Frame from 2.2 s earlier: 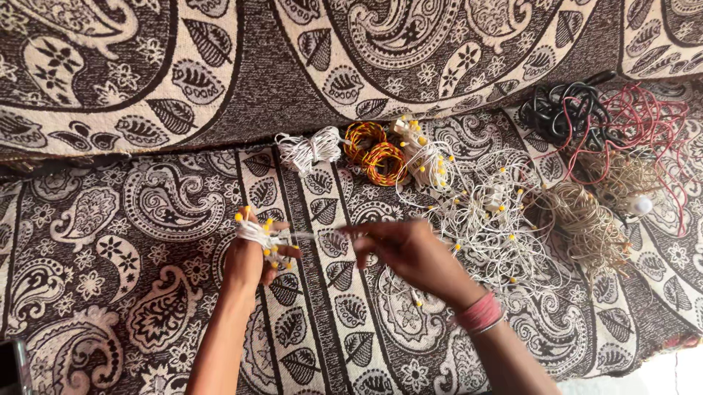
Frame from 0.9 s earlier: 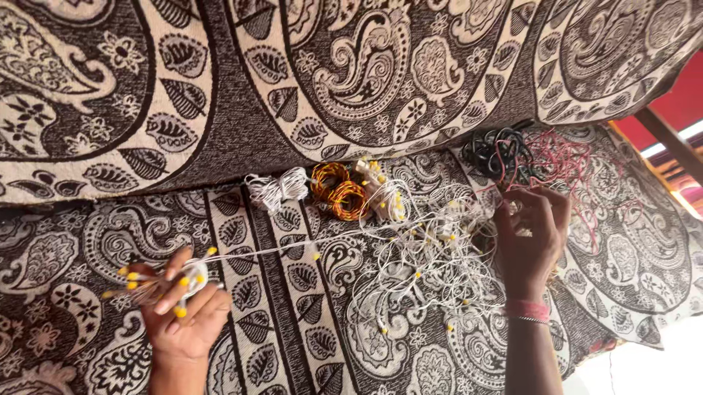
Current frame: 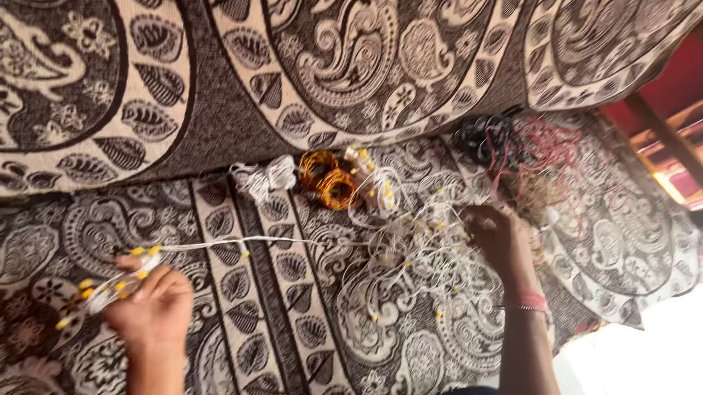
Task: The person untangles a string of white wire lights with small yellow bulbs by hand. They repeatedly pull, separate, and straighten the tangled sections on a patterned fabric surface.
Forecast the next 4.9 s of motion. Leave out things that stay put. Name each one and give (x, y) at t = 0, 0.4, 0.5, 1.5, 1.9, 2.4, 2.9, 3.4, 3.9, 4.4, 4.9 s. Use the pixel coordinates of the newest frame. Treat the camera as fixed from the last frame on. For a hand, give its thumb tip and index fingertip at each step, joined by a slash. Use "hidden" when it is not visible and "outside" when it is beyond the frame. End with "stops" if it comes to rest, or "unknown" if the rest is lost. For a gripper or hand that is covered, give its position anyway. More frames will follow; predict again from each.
white string lights with yellow bulbs: (119, 285) (145, 287) (146, 287) (289, 306) (288, 309) (288, 306) (290, 307) (292, 306) (293, 310) (256, 300) (237, 294)
left hand: (96, 277)/(121, 264) (108, 270)/(145, 273) (110, 268)/(146, 268) (305, 299)/(311, 281) (309, 300)/(311, 283) (307, 301)/(308, 283) (307, 289)/(309, 274) (312, 290)/(303, 273) (311, 291)/(309, 280) (267, 273)/(270, 268) (243, 263)/(246, 259)
right hand: (472, 222)/(472, 206) (392, 253)/(386, 247) (391, 256)/(386, 251) (331, 274)/(337, 271) (325, 280)/(327, 275) (325, 281)/(324, 274) (326, 280)/(323, 278) (323, 279)/(321, 283) (324, 279)/(322, 280) (320, 284)/(319, 286) (326, 283)/(325, 280)

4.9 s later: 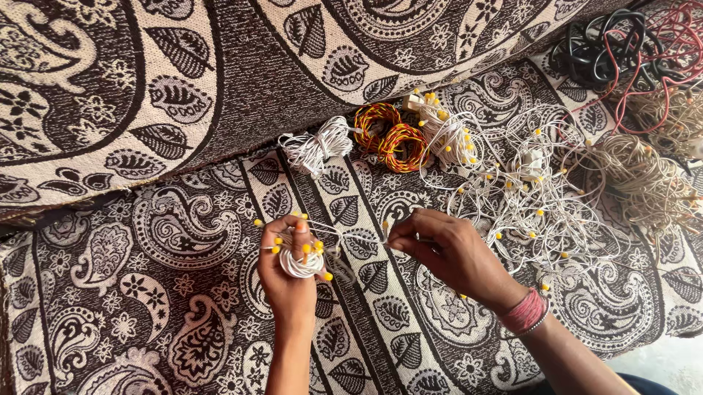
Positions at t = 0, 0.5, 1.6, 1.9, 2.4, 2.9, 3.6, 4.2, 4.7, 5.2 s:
white string lights with yellow bulbs: (301, 260) (388, 307) (197, 273) (229, 258) (269, 253) (323, 266) (355, 282) (243, 254) (275, 250) (300, 270)
left hand: (304, 227)/(307, 221) (399, 286)/(425, 283) (185, 251)/(189, 251) (219, 235)/(234, 233) (250, 223)/(271, 239) (306, 230)/(344, 242) (329, 241)/(378, 251) (236, 233)/(244, 209) (264, 221)/(295, 206) (259, 232)/(323, 212)
right hand: (396, 245)/(394, 241) (468, 186)/(466, 183) (687, 138)/(666, 140) (528, 180)/(498, 157) (345, 313)/(338, 247) (353, 295)/(351, 215) (352, 291)/(353, 257) (382, 240)/(381, 261) (425, 183)/(416, 209) (407, 203)/(401, 221)

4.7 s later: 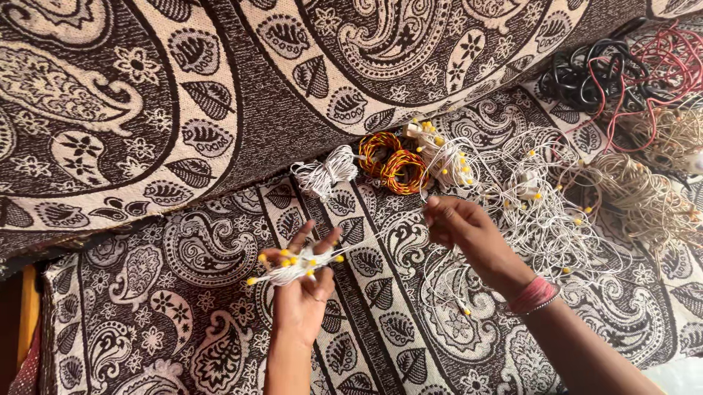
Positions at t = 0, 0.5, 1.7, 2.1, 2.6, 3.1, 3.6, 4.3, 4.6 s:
white string lights with yellow bulbs: (297, 267) (320, 286) (350, 287) (308, 291) (304, 386) (242, 383) (159, 392) (155, 349) (167, 342)
left hand: (287, 240)/(314, 225) (282, 250)/(340, 231) (352, 294)/(352, 250) (310, 273)/(327, 264) (259, 346)/(331, 371) (210, 347)/(243, 379) (148, 368)/(152, 363) (139, 309)/(167, 290) (136, 315)/(180, 293)
right hand: (435, 202)/(428, 227) (420, 221)/(415, 239) (392, 264)/(360, 256) (375, 347)/(368, 326) (485, 296)/(476, 286) (527, 260)/(525, 249) (594, 207)/(588, 182) (697, 176)/(702, 173) (648, 184)/(661, 180)

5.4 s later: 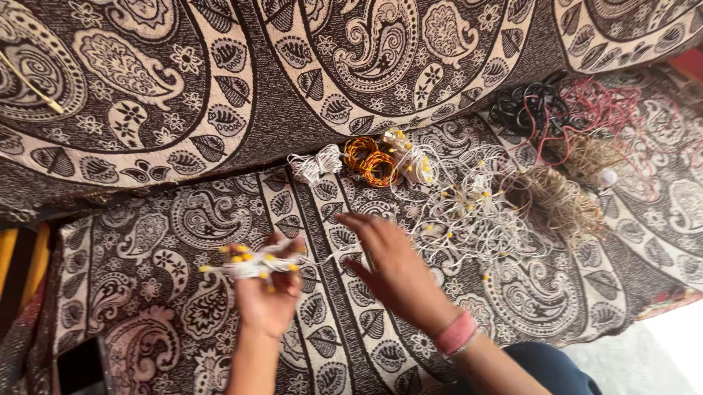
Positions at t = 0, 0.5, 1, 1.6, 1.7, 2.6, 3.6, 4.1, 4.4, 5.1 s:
white string lights with yellow bulbs: (259, 266) (312, 272) (311, 269) (269, 250) (283, 255) (271, 240) (329, 251) (309, 245) (302, 244) (313, 250)
left hand: (229, 243)/(275, 239) (281, 246)/(334, 235) (275, 244)/(330, 231) (280, 241)/(267, 216) (291, 244)/(282, 217) (280, 231)/(277, 209) (331, 245)/(319, 232) (299, 251)/(299, 243) (303, 238)/(316, 239) (283, 218)/(349, 210)
right hand: (347, 262)/(345, 216) (331, 285)/(324, 256) (341, 269)/(333, 256) (327, 257)/(329, 273) (328, 254)/(329, 270) (372, 214)/(354, 223) (342, 239)/(320, 240) (340, 279)/(317, 283) (346, 274)/(336, 283) (367, 226)/(364, 224)

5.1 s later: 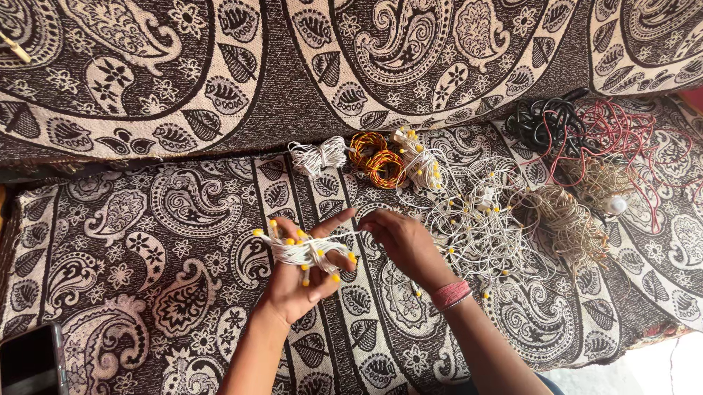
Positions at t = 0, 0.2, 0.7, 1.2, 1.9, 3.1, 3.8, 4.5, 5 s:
white string lights with yellow bulbs: (305, 250) (292, 245) (245, 224) (297, 245) (287, 258) (306, 245) (315, 251) (314, 250) (333, 261)
left hand: (275, 212)/(350, 210) (266, 208)/(331, 199) (217, 202)/(271, 182) (300, 224)/(322, 220) (280, 217)/(333, 254) (303, 236)/(325, 239) (299, 219)/(354, 231) (322, 240)/(324, 215) (313, 258)/(319, 237)
right hand: (366, 228)/(362, 225) (358, 234)/(357, 232) (329, 254)/(348, 271) (350, 240)/(359, 249) (408, 211)/(405, 208) (352, 258)/(355, 258) (365, 240)/(362, 240) (341, 271)/(349, 272) (350, 243)/(348, 243)

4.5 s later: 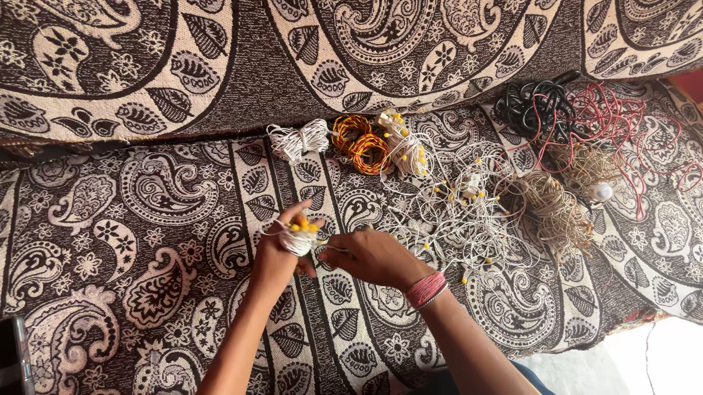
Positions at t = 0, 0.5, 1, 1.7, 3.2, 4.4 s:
white string lights with yellow bulbs: (298, 237) (318, 249) (310, 250) (290, 238) (302, 238) (294, 243)
left hand: (306, 227)/(309, 201) (297, 245)/(303, 224) (285, 242)/(291, 233) (271, 239)/(273, 236) (295, 230)/(283, 225) (290, 228)/(275, 233)
right hand: (326, 260)/(334, 261) (335, 231)/(333, 231) (315, 244)/(319, 239) (295, 280)/(302, 270) (307, 263)/(313, 264) (312, 252)/(313, 259)

